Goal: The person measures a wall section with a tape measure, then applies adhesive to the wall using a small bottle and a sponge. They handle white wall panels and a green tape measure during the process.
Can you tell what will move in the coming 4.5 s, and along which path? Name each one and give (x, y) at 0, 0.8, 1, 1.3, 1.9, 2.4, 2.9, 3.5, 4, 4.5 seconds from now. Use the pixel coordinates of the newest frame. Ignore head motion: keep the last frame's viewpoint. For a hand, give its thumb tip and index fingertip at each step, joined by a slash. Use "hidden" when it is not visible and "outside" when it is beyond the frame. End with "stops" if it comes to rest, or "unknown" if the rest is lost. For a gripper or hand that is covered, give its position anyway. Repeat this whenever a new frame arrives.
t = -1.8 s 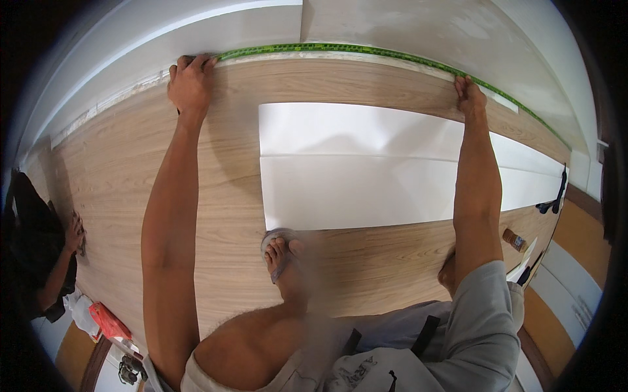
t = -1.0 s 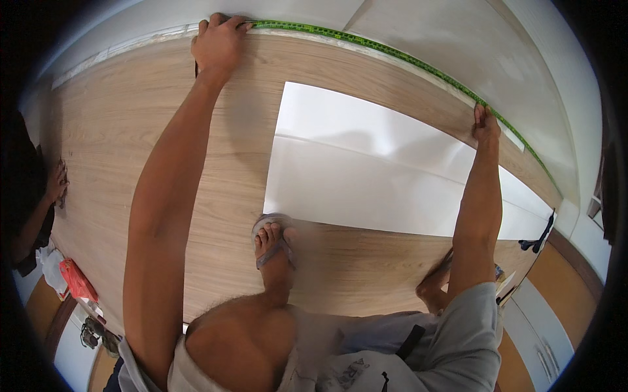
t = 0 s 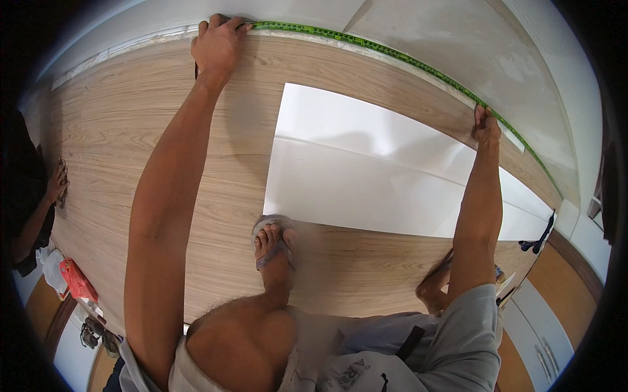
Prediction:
green tape measure: (371, 45) (371, 45) (372, 45) (371, 45) (372, 45) (371, 43) (371, 43) (372, 44) (373, 45) (402, 58)
left hand: (249, 27)/(239, 22) (246, 26)/(240, 21) (247, 25)/(240, 21) (246, 26)/(240, 21) (244, 25)/(242, 23) (244, 25)/(241, 22) (244, 25)/(241, 22) (244, 25)/(241, 21) (246, 29)/(242, 25) (235, 30)/(232, 25)
right hand: (486, 109)/(483, 108) (485, 108)/(482, 107) (485, 109)/(482, 108) (486, 105)/(483, 104) (486, 107)/(483, 104) (485, 106)/(481, 104) (485, 106)/(482, 104) (484, 106)/(482, 104) (485, 107)/(480, 106) (469, 104)/(469, 103)

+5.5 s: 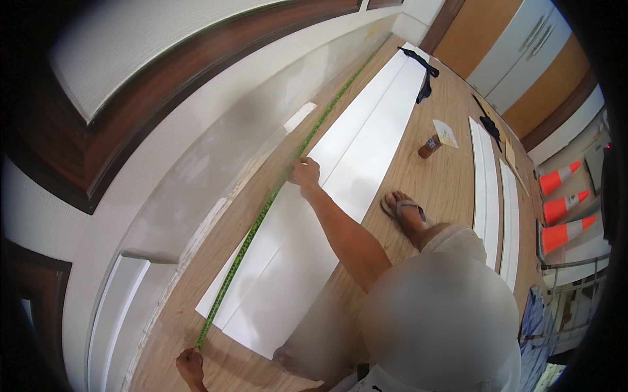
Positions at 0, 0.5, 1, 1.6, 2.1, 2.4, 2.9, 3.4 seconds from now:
green tape measure: (263, 214) (272, 205) (266, 222) (234, 229) (216, 220) stops
left hand: (196, 353)/(194, 353) (203, 352)/(203, 354) (199, 350)/(201, 358) (178, 324)/(177, 327) (166, 300)/(163, 302) stops
right hand: (293, 161)/(294, 162) (302, 151)/(304, 151) (306, 159)/(307, 156) (300, 138)/(300, 139) (283, 147)/(282, 146) (278, 148)/(278, 141) stops

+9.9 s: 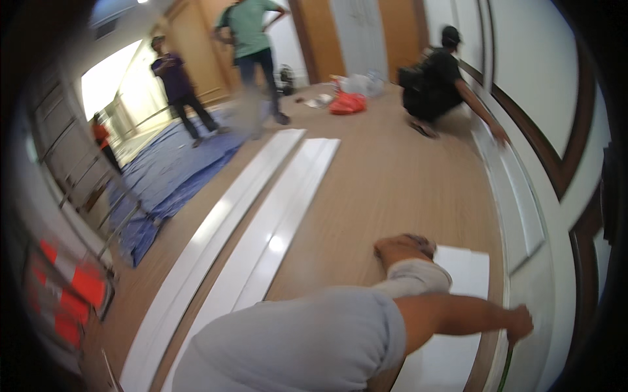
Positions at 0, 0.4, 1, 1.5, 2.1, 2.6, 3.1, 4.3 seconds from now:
green tape measure: (508, 361) outside (515, 390) (527, 362) (479, 228) (446, 185) (415, 181) (401, 188)
left hand: (507, 345)/(515, 333) (501, 351)/(509, 336) (520, 346)/(523, 330) (512, 330)/(505, 319) (387, 241)/(383, 247) (356, 249)/(359, 251) (346, 242)/(350, 243) (319, 275)/(320, 280)

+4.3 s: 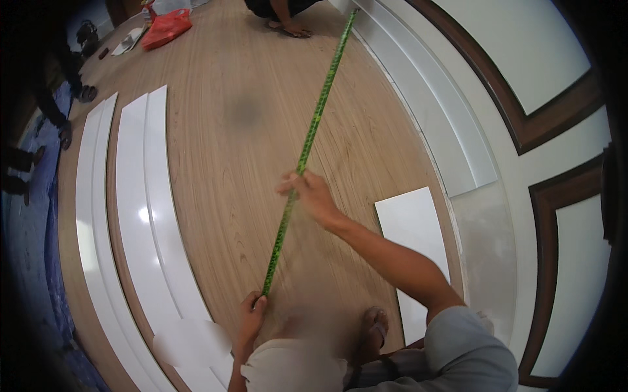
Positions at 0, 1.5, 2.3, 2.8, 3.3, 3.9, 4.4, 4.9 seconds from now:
green tape measure: (306, 152) (293, 171) (314, 168) (316, 169) (324, 167) (326, 161) (365, 165) (365, 165)
long white wall panel with green backing: (422, 83) (416, 77) (418, 78) (419, 78) (422, 83) (409, 74) (409, 77) (418, 85)
left hand: (264, 299)/(267, 300) (261, 263)/(260, 267) (264, 258)/(261, 261) (267, 257)/(262, 259) (278, 248)/(271, 250) (287, 246)/(276, 223) (494, 240)/(497, 229) (398, 11)/(392, 15)
right hand: (297, 176)/(288, 177) (464, 147)/(470, 137) (461, 140)/(465, 136) (460, 139)/(465, 137) (460, 139)/(464, 136) (446, 134)/(447, 134) (447, 125)/(447, 125) (462, 143)/(465, 141)

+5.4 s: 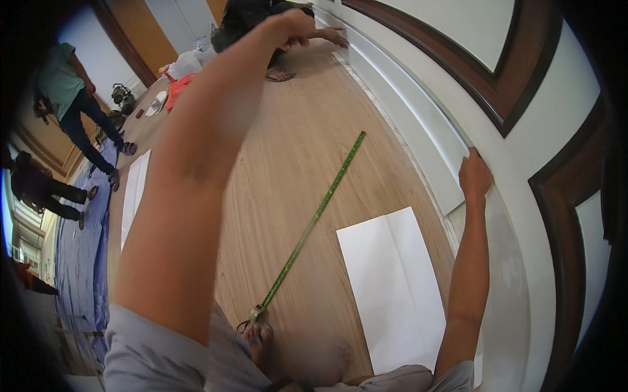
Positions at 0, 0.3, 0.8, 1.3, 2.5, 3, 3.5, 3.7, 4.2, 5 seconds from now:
long white wall panel with green backing: (402, 96) (401, 94) (401, 96) (392, 89) (379, 85) (382, 87) (367, 83) (372, 80) (321, 63) hidden
left hand: (314, 33)/(309, 38) (280, 127)/(270, 93) (169, 191)/(169, 168) (155, 379)/(154, 377) outside outside (189, 381)/(190, 381) (188, 371)/(189, 371) (212, 284)/(215, 273) unknown
right hand: (466, 159)/(472, 154) (466, 162)/(473, 157) (466, 163)/(473, 159) (466, 163)/(474, 158) (466, 166)/(473, 153) (467, 163)/(474, 154) (463, 161)/(469, 151) (468, 158)/(475, 146) (470, 166)/(483, 139) unknown

